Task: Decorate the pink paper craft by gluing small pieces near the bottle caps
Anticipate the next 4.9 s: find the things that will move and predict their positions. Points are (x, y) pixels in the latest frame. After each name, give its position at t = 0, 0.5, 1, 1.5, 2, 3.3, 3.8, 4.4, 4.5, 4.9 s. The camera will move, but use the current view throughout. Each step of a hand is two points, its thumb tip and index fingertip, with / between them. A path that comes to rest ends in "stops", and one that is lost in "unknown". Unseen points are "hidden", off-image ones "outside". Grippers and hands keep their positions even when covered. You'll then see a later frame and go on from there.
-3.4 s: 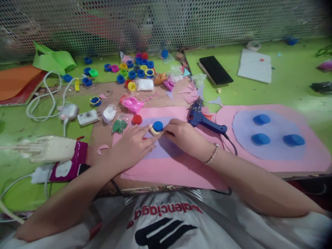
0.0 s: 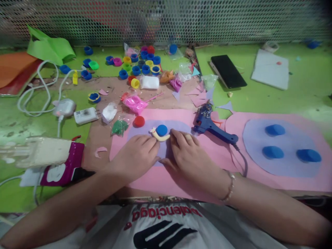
left hand: (158, 155)/(158, 146) (159, 156)/(158, 145) (151, 145)/(149, 139) (148, 143)/(156, 131) (148, 142)/(156, 130) (148, 140)/(153, 125) stops
right hand: (164, 159)/(169, 141) (163, 161)/(166, 137) (166, 156)/(165, 134) (162, 157)/(155, 137) (160, 158)/(153, 141) (165, 156)/(156, 141) (164, 156)/(154, 140) (159, 155)/(152, 138) (159, 155)/(151, 138) (161, 159)/(152, 140)

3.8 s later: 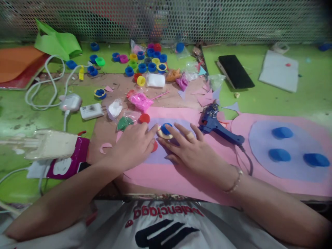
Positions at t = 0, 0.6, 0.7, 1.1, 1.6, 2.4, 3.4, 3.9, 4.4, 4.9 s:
blue hot glue gun: (216, 126) (216, 126) (216, 126) (216, 126) (216, 126) (216, 126) (214, 119) (215, 117) (282, 82) (298, 84)
left hand: (153, 138)/(158, 125) (153, 138)/(158, 125) (153, 138)/(158, 125) (153, 138)/(158, 125) (156, 142)/(156, 138) (161, 151)/(165, 142) (157, 146)/(161, 136) (155, 143)/(156, 135) (156, 146)/(158, 140) (157, 147)/(158, 141)
right hand: (169, 155)/(158, 138) (164, 153)/(157, 136) (163, 153)/(156, 135) (165, 157)/(157, 138) (169, 153)/(160, 134) (178, 139)/(173, 137) (209, 121)/(205, 113) (221, 124)/(222, 124) (277, 77)/(265, 79) (274, 96)/(283, 84)

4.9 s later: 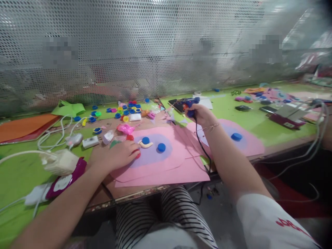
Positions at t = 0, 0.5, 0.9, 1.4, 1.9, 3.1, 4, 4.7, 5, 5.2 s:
blue hot glue gun: (189, 104) (190, 104) (185, 114) (181, 119) (178, 119) (183, 121) stops
small plastic bag of white clay: (109, 136) (109, 136) (109, 136) (109, 136) (109, 136) hidden (107, 124) (109, 114) (103, 117) (102, 118)
left hand: (140, 151)/(142, 150) (140, 151)/(140, 152) (140, 151)/(140, 153) (141, 161)/(135, 154) (141, 157)/(134, 155) unknown
right hand: (189, 111)/(189, 106) (190, 108)/(190, 106) (185, 115)/(183, 116) (184, 120)/(191, 123) (180, 117)/(181, 120) (155, 131)/(157, 132) (168, 119)/(166, 120) (163, 125)/(160, 127) (162, 127)/(159, 129) (162, 128)/(159, 130)

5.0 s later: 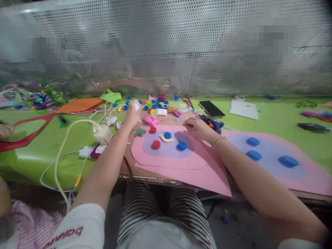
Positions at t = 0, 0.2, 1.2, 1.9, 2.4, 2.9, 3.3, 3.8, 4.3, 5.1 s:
small plastic bag of white clay: (136, 106) (135, 106) (146, 107) (170, 128) (154, 120) (163, 125) (168, 135) (171, 133) (172, 134) (174, 136)
left hand: (140, 110)/(138, 104) (136, 113)/(136, 104) (147, 113)/(146, 108) (175, 131)/(174, 129) (164, 121)/(160, 121) (169, 128)/(165, 132) (175, 142)/(169, 138) (172, 136)/(168, 136) (173, 138)/(167, 140) (173, 138)/(171, 143)
right hand: (188, 126)/(184, 127) (187, 127)/(183, 128) (183, 130)/(180, 131) (174, 135)/(179, 141) (185, 124)/(188, 129) (185, 123)/(180, 120) (178, 134)/(174, 132) (178, 134)/(178, 138) (178, 134)/(183, 138) (175, 140)/(182, 139)

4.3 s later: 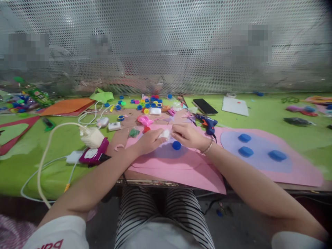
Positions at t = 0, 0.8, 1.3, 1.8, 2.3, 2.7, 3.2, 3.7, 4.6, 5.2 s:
small plastic bag of white clay: (165, 134) (167, 137) (167, 137) (167, 137) (166, 137) (165, 136) (162, 132) (162, 131) (160, 129) (165, 133)
left hand: (166, 138)/(161, 140) (167, 139)/(165, 143) (167, 139)/(163, 144) (168, 139)/(163, 144) (167, 138)/(164, 143) (166, 134)/(167, 136) (164, 130)/(167, 128) (164, 129)/(167, 128) (162, 129)/(162, 122) (158, 132)/(165, 129)
right hand: (171, 134)/(177, 138) (169, 141)/(175, 139) (169, 138)/(176, 140) (171, 139)/(176, 142) (169, 138)/(174, 143) (169, 132)/(175, 138) (175, 125)/(174, 130) (175, 127)/(169, 128) (174, 127)/(166, 125) (172, 125)/(175, 130)

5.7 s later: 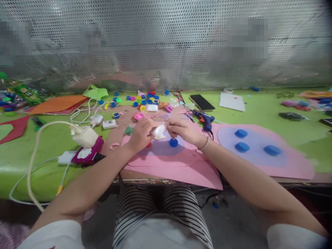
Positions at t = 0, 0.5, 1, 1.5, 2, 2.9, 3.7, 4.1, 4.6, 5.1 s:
left hand: (154, 129)/(159, 128) (154, 129)/(159, 128) (154, 129)/(159, 128) (154, 129)/(159, 128) (153, 129)/(159, 129) (154, 130)/(159, 130) (154, 131)/(160, 130) (154, 130)/(160, 130) (155, 130)/(160, 130) (163, 137)/(164, 131)

